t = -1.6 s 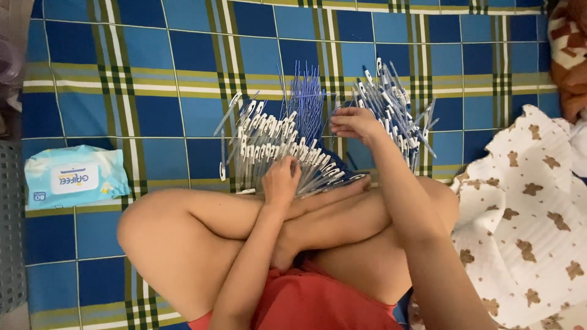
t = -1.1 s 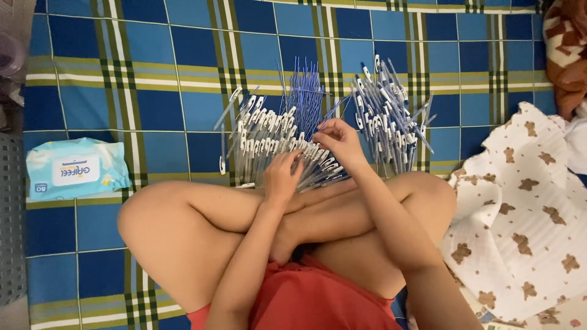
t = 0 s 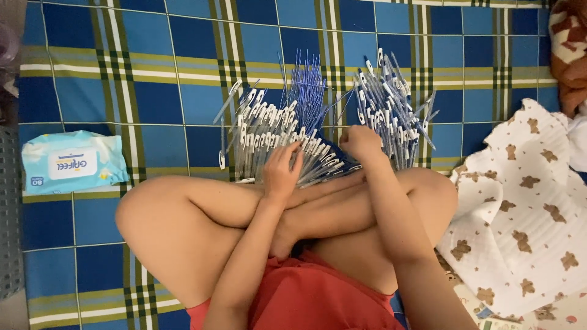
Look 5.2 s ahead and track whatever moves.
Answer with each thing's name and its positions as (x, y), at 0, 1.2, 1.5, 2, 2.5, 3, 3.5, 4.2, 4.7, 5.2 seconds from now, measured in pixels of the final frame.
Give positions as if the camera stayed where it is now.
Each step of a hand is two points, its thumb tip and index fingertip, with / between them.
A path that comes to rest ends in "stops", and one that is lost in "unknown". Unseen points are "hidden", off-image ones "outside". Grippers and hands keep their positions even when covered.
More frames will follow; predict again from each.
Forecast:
right hand: (338, 146)/(346, 144) (338, 146)/(338, 141) (337, 127)/(326, 127) (311, 136)/(311, 140) (322, 130)/(315, 115) (321, 128)/(314, 121) (322, 131)/(326, 105) (326, 129)/(323, 134) (319, 121)/(328, 146) (319, 123)/(324, 139)

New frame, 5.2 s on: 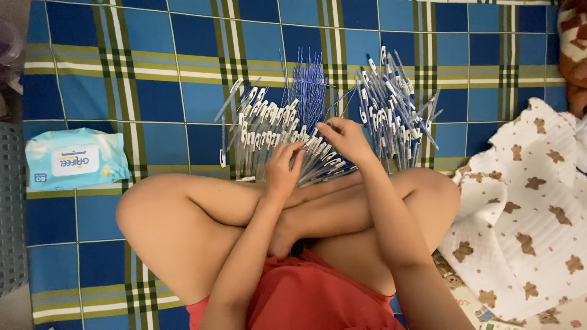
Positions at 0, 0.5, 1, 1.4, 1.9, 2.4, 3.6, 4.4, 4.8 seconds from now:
clear pen barrel with white clip: (305, 144) (306, 143) (360, 129) (360, 129) hidden hidden hidden hidden hidden
clear pen barrel with white clip: hidden hidden hidden (287, 138) (289, 133) (290, 136) (299, 135) (302, 135) (306, 136)
thin blue ink refill: hidden hidden hidden hidden (321, 106) (322, 107) (330, 127) (331, 111) (328, 108)
left hand: (302, 148)/(304, 143) (302, 148)/(303, 143) (287, 140)/(282, 136) (285, 146)/(281, 137) (284, 150)/(285, 141) (286, 149)/(288, 145) (289, 149)/(291, 144) (292, 151)/(294, 146) (294, 151)/(296, 146)
right hand: (320, 121)/(325, 137) (312, 131)/(311, 135) (376, 87)/(380, 80) (369, 87)/(373, 84) (321, 105)/(322, 95) (336, 89)/(339, 84) (330, 136)/(333, 132) (335, 99)/(331, 101) (321, 105)/(325, 112)

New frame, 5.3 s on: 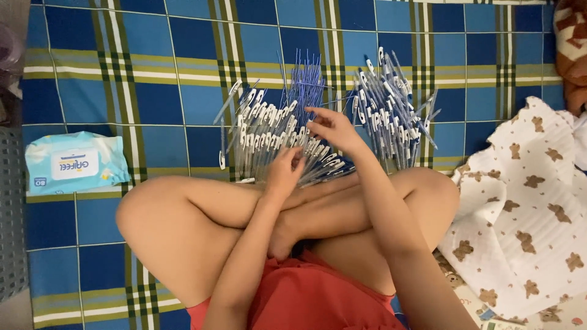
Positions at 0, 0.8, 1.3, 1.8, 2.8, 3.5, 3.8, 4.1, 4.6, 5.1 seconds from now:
clear pen barrel with white clip: hidden hidden (274, 142) (290, 136) (298, 140) (298, 141) (301, 143) (302, 144) (305, 144) (307, 140)
thin blue ink refill: hidden (339, 103) (338, 101) (309, 115) hidden hidden hidden hidden hidden hidden
left hand: (304, 158)/(302, 151) (273, 148)/(268, 151) (271, 142)/(267, 145) (290, 145)/(291, 145) (295, 144)/(297, 141) (297, 149)/(298, 136) (299, 149)/(301, 137) stops
right hand: (307, 124)/(307, 108) (353, 100)/(352, 97) (343, 102)/(343, 99) (309, 118)/(314, 104) (313, 131)/(312, 126) (335, 129)/(339, 118) (319, 118)/(321, 113) (318, 119)/(320, 115) (314, 126)/(310, 121) (315, 124)/(316, 125)

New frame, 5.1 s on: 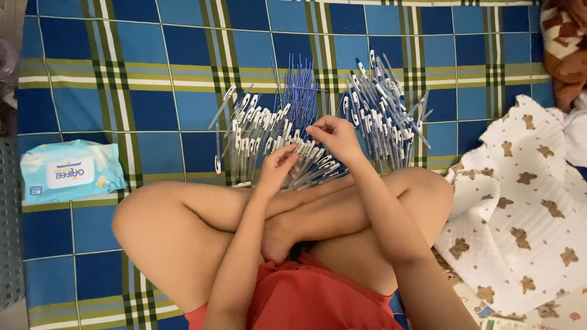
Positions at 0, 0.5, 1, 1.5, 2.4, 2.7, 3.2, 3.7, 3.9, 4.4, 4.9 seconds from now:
clear pen barrel with white clip: (301, 145) (302, 148) (344, 113) stops
left hand: (296, 154)/(298, 145) (297, 155)/(295, 147) (286, 163)/(278, 159) (285, 160)/(277, 159) (285, 159)/(280, 158) (285, 158)/(280, 157) (284, 151)/(280, 151) (289, 152)/(284, 152) (291, 155)/(288, 154) (293, 157)/(290, 156) (295, 157)/(293, 155)
right hand: (309, 128)/(310, 129) (308, 131)/(304, 116) (363, 101)/(365, 90) (307, 117)/(311, 117) (309, 109)/(310, 114) (297, 121)/(300, 120) (341, 108)/(344, 109) (334, 167)/(338, 161) (328, 153)/(331, 149) (326, 124)/(320, 115) (322, 120)/(318, 115)

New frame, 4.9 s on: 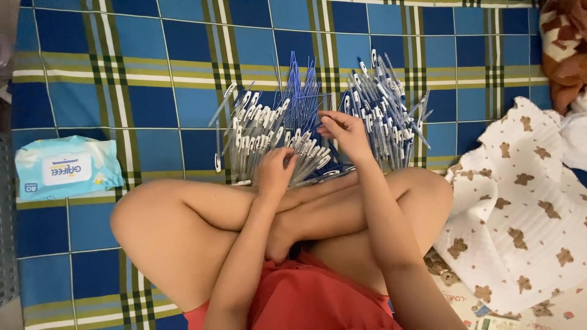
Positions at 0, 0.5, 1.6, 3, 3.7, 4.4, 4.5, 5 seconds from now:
right hand: (323, 117)/(319, 112) (331, 119)/(323, 120) (307, 135)/(306, 120) (309, 109)/(317, 94) (320, 116)/(333, 86) (350, 163)/(351, 161) (349, 165)/(350, 162) (332, 132)/(329, 131)

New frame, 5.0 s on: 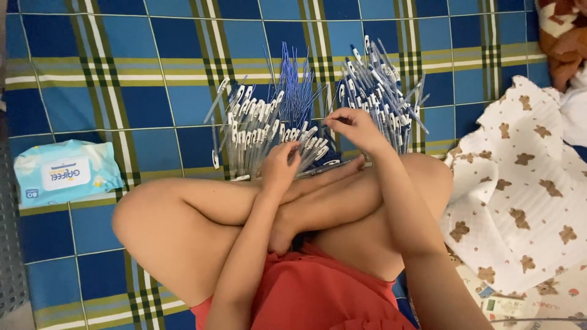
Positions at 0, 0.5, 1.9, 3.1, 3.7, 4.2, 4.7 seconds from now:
clear pen barrel with white clip: (305, 139) (305, 139) (356, 135) hidden hidden hidden hidden
thin blue ink refill: hidden hidden hidden (318, 98) (314, 101) (316, 103) (299, 124)
right hand: (327, 122)/(325, 121) (323, 116)/(317, 109) (374, 98)/(388, 81) (319, 89)/(328, 93) (314, 94)/(314, 101) (315, 97)/(315, 105) (296, 121)/(299, 122)

